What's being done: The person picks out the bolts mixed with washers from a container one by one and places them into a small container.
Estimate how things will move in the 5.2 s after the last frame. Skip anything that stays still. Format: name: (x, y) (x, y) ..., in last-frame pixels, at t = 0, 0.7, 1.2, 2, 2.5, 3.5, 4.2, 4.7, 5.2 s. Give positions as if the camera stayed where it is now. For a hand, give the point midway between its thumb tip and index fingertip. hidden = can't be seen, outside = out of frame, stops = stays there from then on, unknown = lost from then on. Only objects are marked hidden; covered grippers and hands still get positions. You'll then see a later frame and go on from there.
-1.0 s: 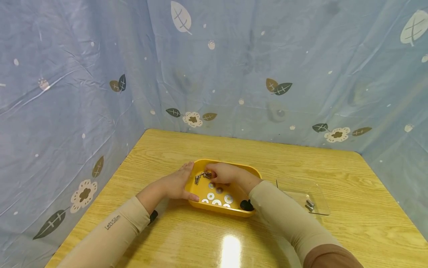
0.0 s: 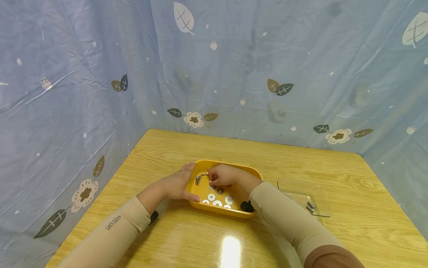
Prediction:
short silver bolt: (211, 182) (212, 181) (214, 180) (210, 178) (218, 170) (255, 160) (288, 175) (296, 179) (297, 182)
right hand: (212, 185) (211, 185) (214, 184) (211, 182) (219, 173) (256, 163) (290, 179) (300, 182) (301, 185)

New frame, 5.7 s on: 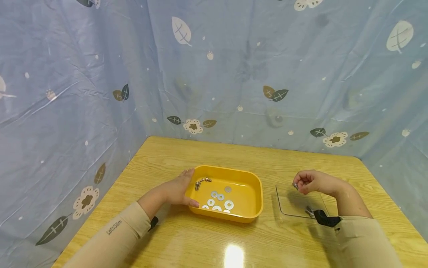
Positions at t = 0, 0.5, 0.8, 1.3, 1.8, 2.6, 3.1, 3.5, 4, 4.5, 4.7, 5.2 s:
short silver bolt: (296, 186) (293, 188) (292, 206) stops
right hand: (299, 189) (296, 188) (295, 187) (295, 181) (293, 169) (256, 158) (229, 163) (218, 169) (212, 181) (211, 183) (211, 184) (214, 189)

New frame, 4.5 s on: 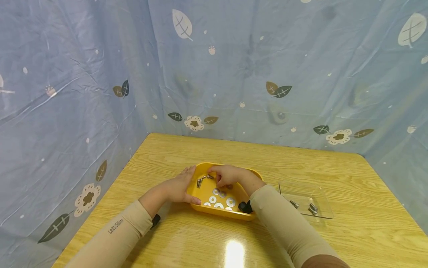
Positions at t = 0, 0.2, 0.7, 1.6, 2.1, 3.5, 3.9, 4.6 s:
short silver bolt: (210, 176) (210, 176) (213, 182) (213, 185) (215, 183) (217, 173) (224, 166) (256, 162)
right hand: (212, 181) (213, 182) (216, 186) (213, 187) (216, 187) (218, 177) (226, 170) (257, 165)

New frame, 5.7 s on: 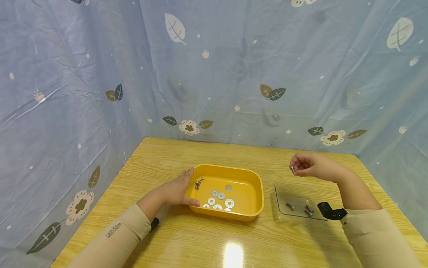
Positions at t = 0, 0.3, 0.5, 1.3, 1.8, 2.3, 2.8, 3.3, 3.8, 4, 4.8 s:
short silver bolt: (292, 169) (297, 175) (298, 183) (298, 190) (297, 194) (289, 203) (281, 212) (281, 212) hidden hidden hidden
right hand: (295, 172) (300, 178) (301, 185) (302, 194) (300, 197) (300, 198) (298, 186) (274, 168) (241, 167) (231, 170) (214, 180)

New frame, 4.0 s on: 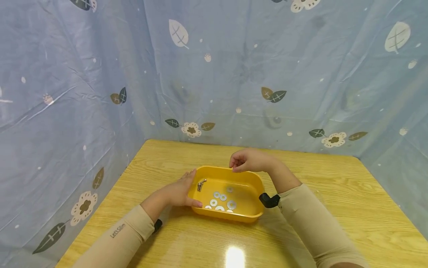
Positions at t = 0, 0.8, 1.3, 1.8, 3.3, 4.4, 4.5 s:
right hand: (233, 171) (216, 182) (216, 183) (213, 185) (211, 188) (203, 189) (203, 189)

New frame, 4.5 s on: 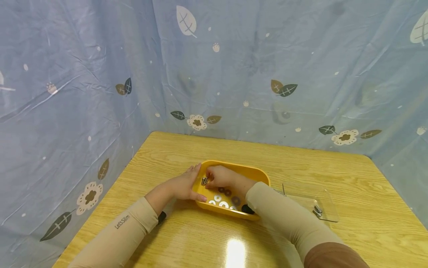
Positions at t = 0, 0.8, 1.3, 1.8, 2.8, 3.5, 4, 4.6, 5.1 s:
thin silver bolt: (208, 179) (208, 179) (208, 180) (208, 180) (209, 180) (209, 180) (212, 179) (220, 170) (237, 165)
right hand: (207, 183) (208, 182) (210, 181) (211, 182) (211, 183) (209, 181) (212, 183) (221, 171) (237, 167)

